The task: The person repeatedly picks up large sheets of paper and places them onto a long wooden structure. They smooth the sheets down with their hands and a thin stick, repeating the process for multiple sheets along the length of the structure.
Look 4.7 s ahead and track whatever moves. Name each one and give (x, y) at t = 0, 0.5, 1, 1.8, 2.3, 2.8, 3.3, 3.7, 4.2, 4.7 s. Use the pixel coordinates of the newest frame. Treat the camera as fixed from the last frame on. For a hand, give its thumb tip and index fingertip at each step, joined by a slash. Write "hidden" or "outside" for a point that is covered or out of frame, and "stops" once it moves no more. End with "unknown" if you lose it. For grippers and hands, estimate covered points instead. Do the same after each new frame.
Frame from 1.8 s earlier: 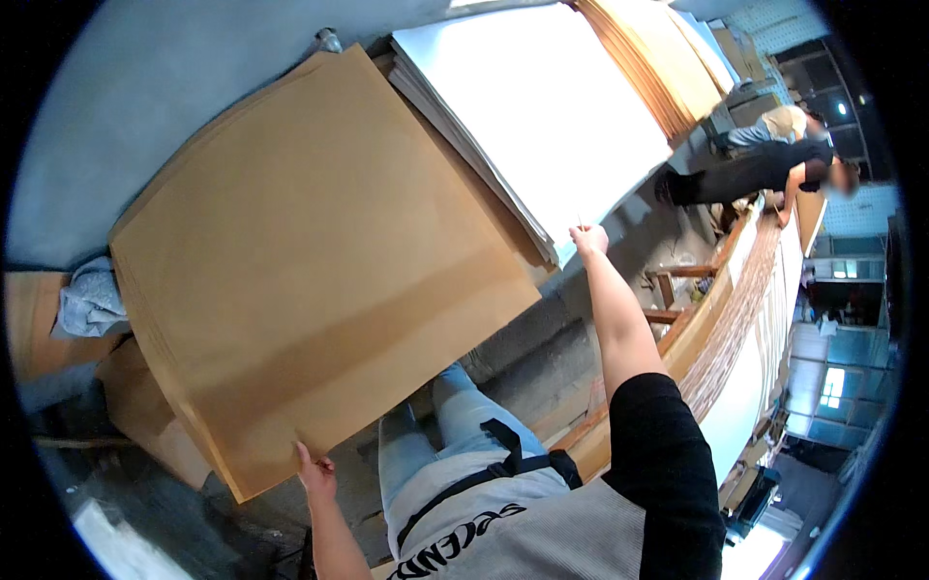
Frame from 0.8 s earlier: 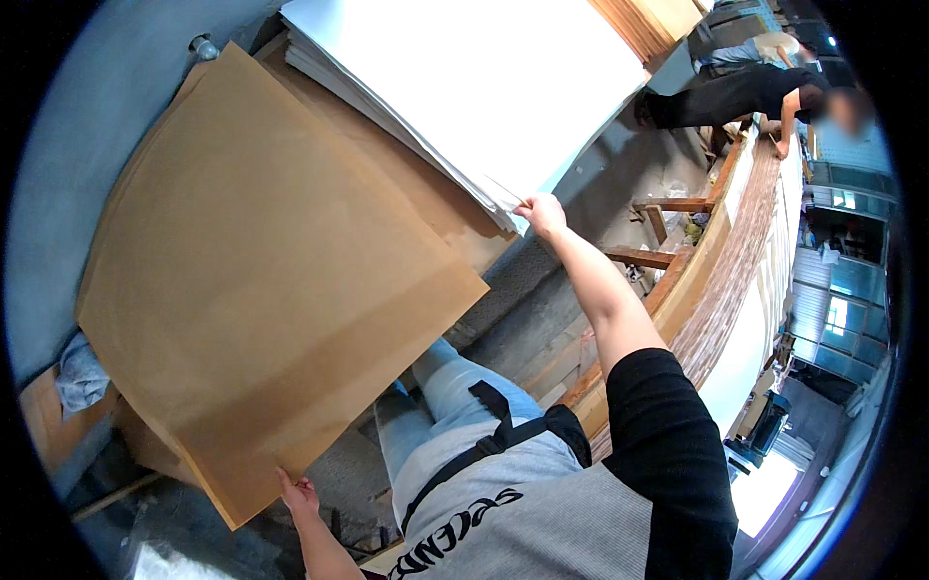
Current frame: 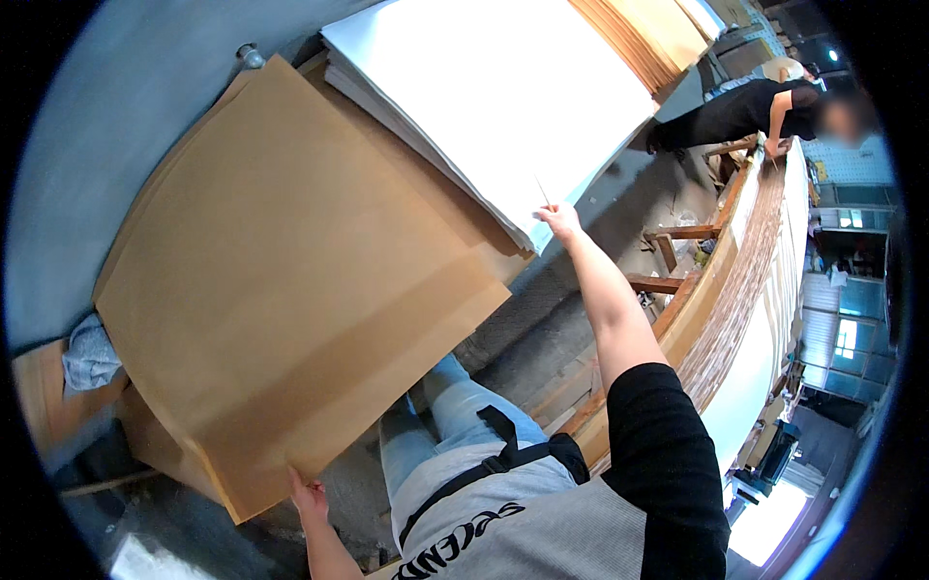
thin wooden stick: (546, 197) hidden hidden hidden hidden (512, 305) (522, 299) (505, 312) (483, 328) (481, 331)
bunch of brown paper sheets: (290, 287) (267, 294) (179, 312) (278, 322) (270, 336) (269, 343) (283, 344) (290, 335) (284, 320) (281, 314)
large white paper sheet: (501, 101) (469, 81) (281, 351) (251, 318) (258, 317) (278, 328) (293, 330) (297, 326) (295, 311) (294, 306)
left hand: (289, 469)/(298, 469) (305, 458)/(312, 456) (316, 445)/(325, 440) (312, 450)/(326, 447) (312, 459)/(324, 455) (300, 476)/(311, 470) (295, 472)/(303, 467) (295, 474)/(303, 476) (290, 486)/(298, 484) (287, 487)/(297, 484)
right hand: (538, 213)/(540, 212) (536, 171)/(528, 170) (256, 450)/(256, 439) (391, 365)/(387, 371) (431, 290)/(433, 301) (496, 287)/(492, 292) (509, 285)/(507, 292) (511, 297)/(509, 301) (469, 330)/(469, 337) (466, 333)/(466, 345)

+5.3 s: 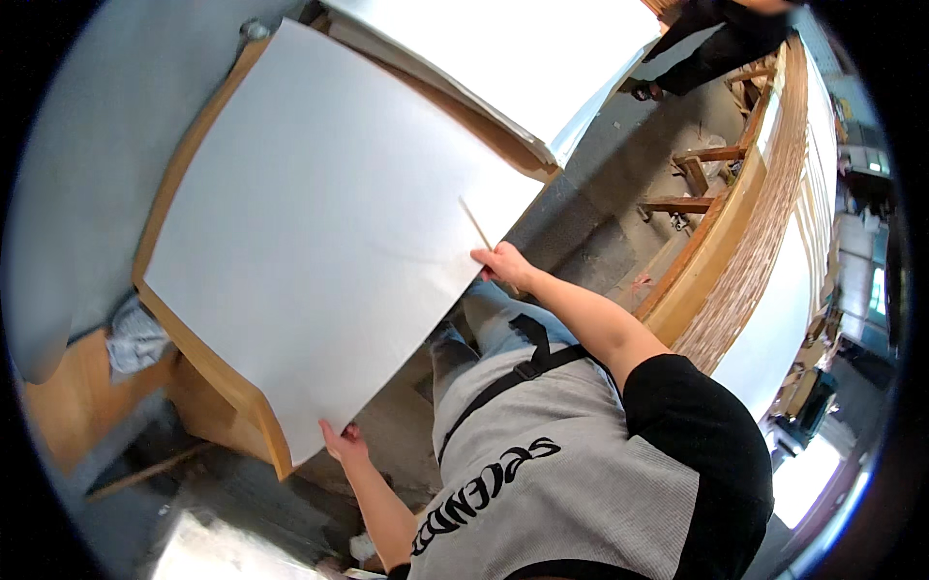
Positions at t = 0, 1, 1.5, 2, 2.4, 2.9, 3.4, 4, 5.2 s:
thin wooden stick: (486, 242) (859, 403) hidden (790, 472) (717, 485) (657, 400) (658, 395) (649, 406) hidden
bunch of brown paper sheets: (319, 239) hidden hidden (877, 338) (811, 359) (760, 343) (760, 341) (757, 330) (764, 325)
large white paper sheet: (331, 235) hidden (840, 380) (818, 374) (805, 371) (753, 356) (754, 354) (754, 344) (759, 336)
right hand: (474, 252)/(482, 272) (856, 389)/(841, 395) unknown

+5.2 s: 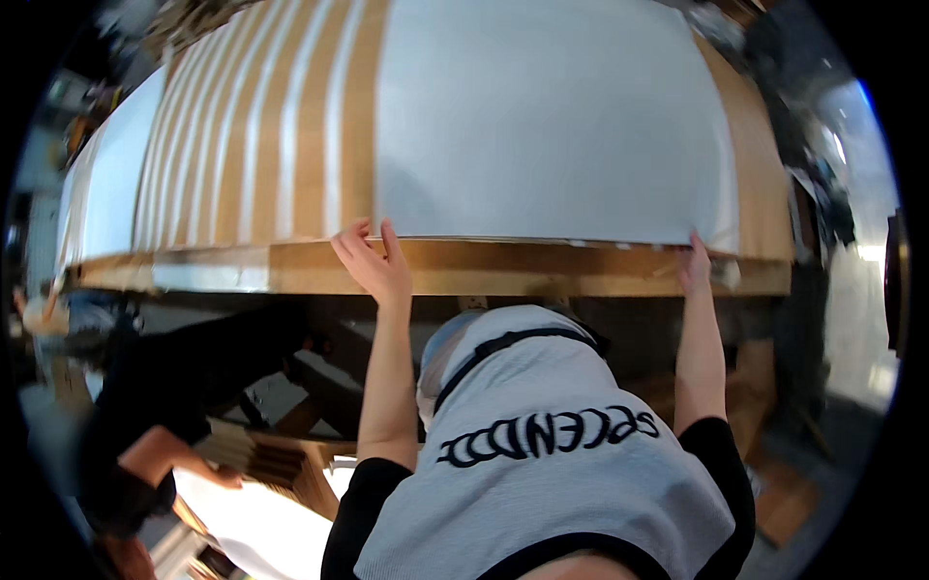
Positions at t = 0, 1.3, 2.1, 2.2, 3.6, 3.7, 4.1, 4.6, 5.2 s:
thin wooden stick: hidden (712, 259) (695, 389) (696, 396) (725, 456) (714, 460) (729, 458) (714, 463) (720, 454)
bunch of brown paper sheets: (523, 123) (620, 126) (752, 186) (752, 186) hidden hidden hidden hidden hidden
large white paper sheet: (544, 123) (579, 130) (527, 59) stops
bunch of brown paper sheets: hidden (686, 472) (686, 472) (686, 472) (689, 476) (689, 475) (701, 476) stops
left hand: (392, 222)/(379, 226) (450, 241)/(453, 237) (686, 316)/(690, 322) (692, 319)/(695, 326) (768, 353)/(766, 355) (769, 351)/(767, 352) (753, 384)/(747, 380) (751, 401)/(745, 409) (746, 414)/(742, 414)
right hand: (696, 230)/(689, 223) (696, 251)/(685, 257) (688, 398)/(684, 394) (688, 402)/(683, 399) (720, 459)/(720, 458) (708, 464)/(709, 463) (724, 461)/(722, 460) (714, 460)/(713, 462) (721, 451)/(718, 455)

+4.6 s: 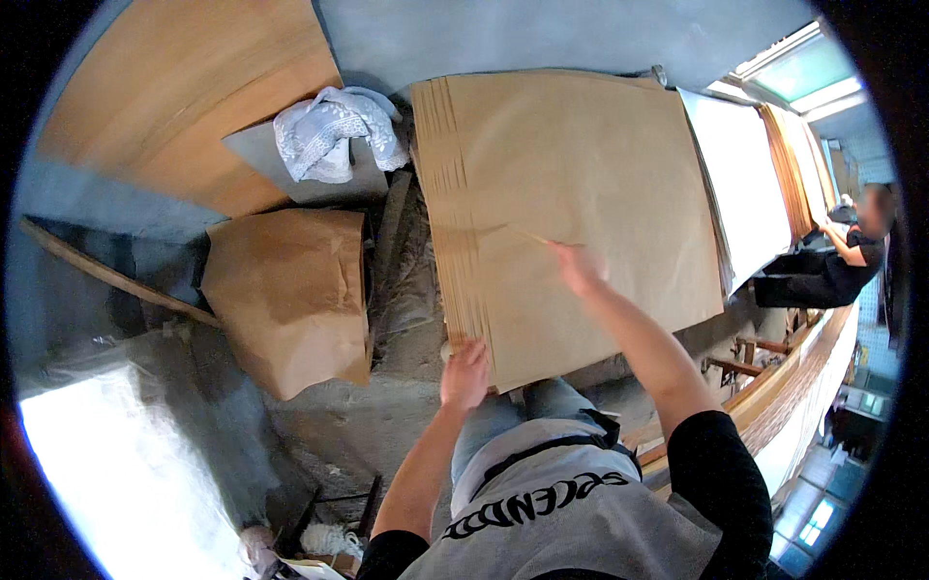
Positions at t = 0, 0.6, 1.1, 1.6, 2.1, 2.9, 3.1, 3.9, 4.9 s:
thin wooden stick: (540, 239) (555, 266) (580, 283) (638, 299) (610, 350) (670, 332) (679, 333) (719, 273) hidden
bunch of brown paper sheets: (573, 217) (573, 229) (572, 244) (579, 261) (584, 259) (598, 237) (607, 235) (566, 227) (581, 232)
large white paper sheet: (737, 181) (737, 181) (737, 181) (737, 181) (737, 181) (737, 181) (737, 181) (744, 212) (766, 215)
left hand: (482, 367)/(480, 345) (471, 336)/(471, 331) (461, 290)/(456, 286) (487, 339)/(489, 331) (551, 348)/(550, 349) (532, 365)/(539, 373) (540, 368)/(544, 374) (528, 382)/(531, 387) (558, 372)/(562, 374)
right hand: (566, 257)/(552, 245) (581, 284)/(567, 269) (598, 302)/(584, 286) (641, 312)/(638, 306) (618, 373)/(616, 376) (662, 338)/(660, 350) (677, 340)/(673, 348) (721, 285)/(722, 286) (752, 251)/(744, 247)

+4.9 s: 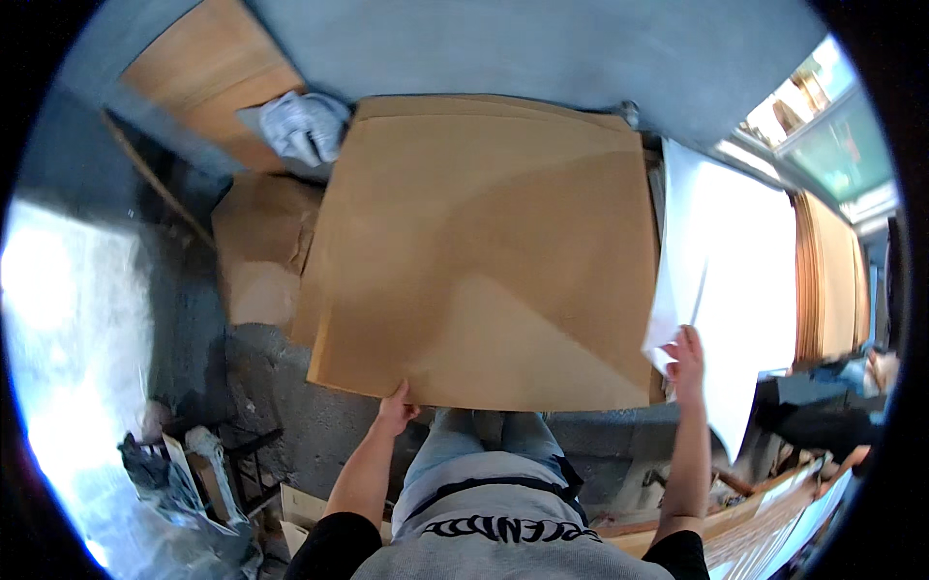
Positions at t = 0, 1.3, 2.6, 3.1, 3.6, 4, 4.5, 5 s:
thin wooden stick: hidden hidden (655, 413) (648, 424) (602, 406) (596, 410) (601, 415) (602, 386)
bunch of brown paper sheets: (486, 261) (488, 285) (476, 303) (478, 308) (496, 298) (501, 282) (506, 289) (540, 278)
large white paper sheet: (718, 290) (462, 280) (472, 313) (471, 318) (505, 311) (523, 300) (541, 309) (579, 299)
left hand: (404, 382)/(411, 388) (411, 383)/(419, 392) (363, 386)/(375, 391) (361, 382)/(369, 389) (351, 381)/(360, 384) (345, 378)/(353, 383) (370, 378)/(380, 385) (350, 345)/(358, 350)
right hand: (680, 335)/(675, 328) (464, 389)/(466, 395) (644, 398)/(638, 406) (639, 410)/(632, 415) (590, 413)/(582, 421) (586, 410)/(576, 421) (589, 411)/(583, 425) (592, 401)/(584, 416)

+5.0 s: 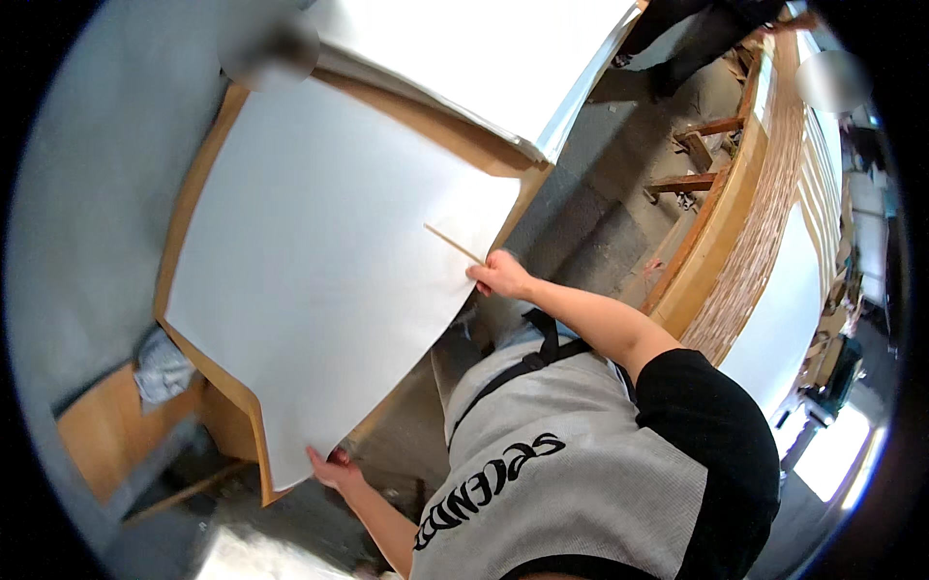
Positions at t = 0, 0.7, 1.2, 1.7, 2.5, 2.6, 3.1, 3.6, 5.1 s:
thin wooden stick: (462, 249) (816, 299) hidden (775, 463) (642, 433) (641, 430) stops
bunch of brown paper sheets: (312, 268) (739, 429) hidden (872, 390) (760, 340) (760, 334) (763, 334) (761, 320) (764, 331)
large white paper sheet: (327, 261) (795, 344) hidden hidden (755, 354) (755, 349) (759, 348) (760, 336) (762, 345)
right hand: (470, 270)/(481, 285) (788, 313)/(768, 335) unknown

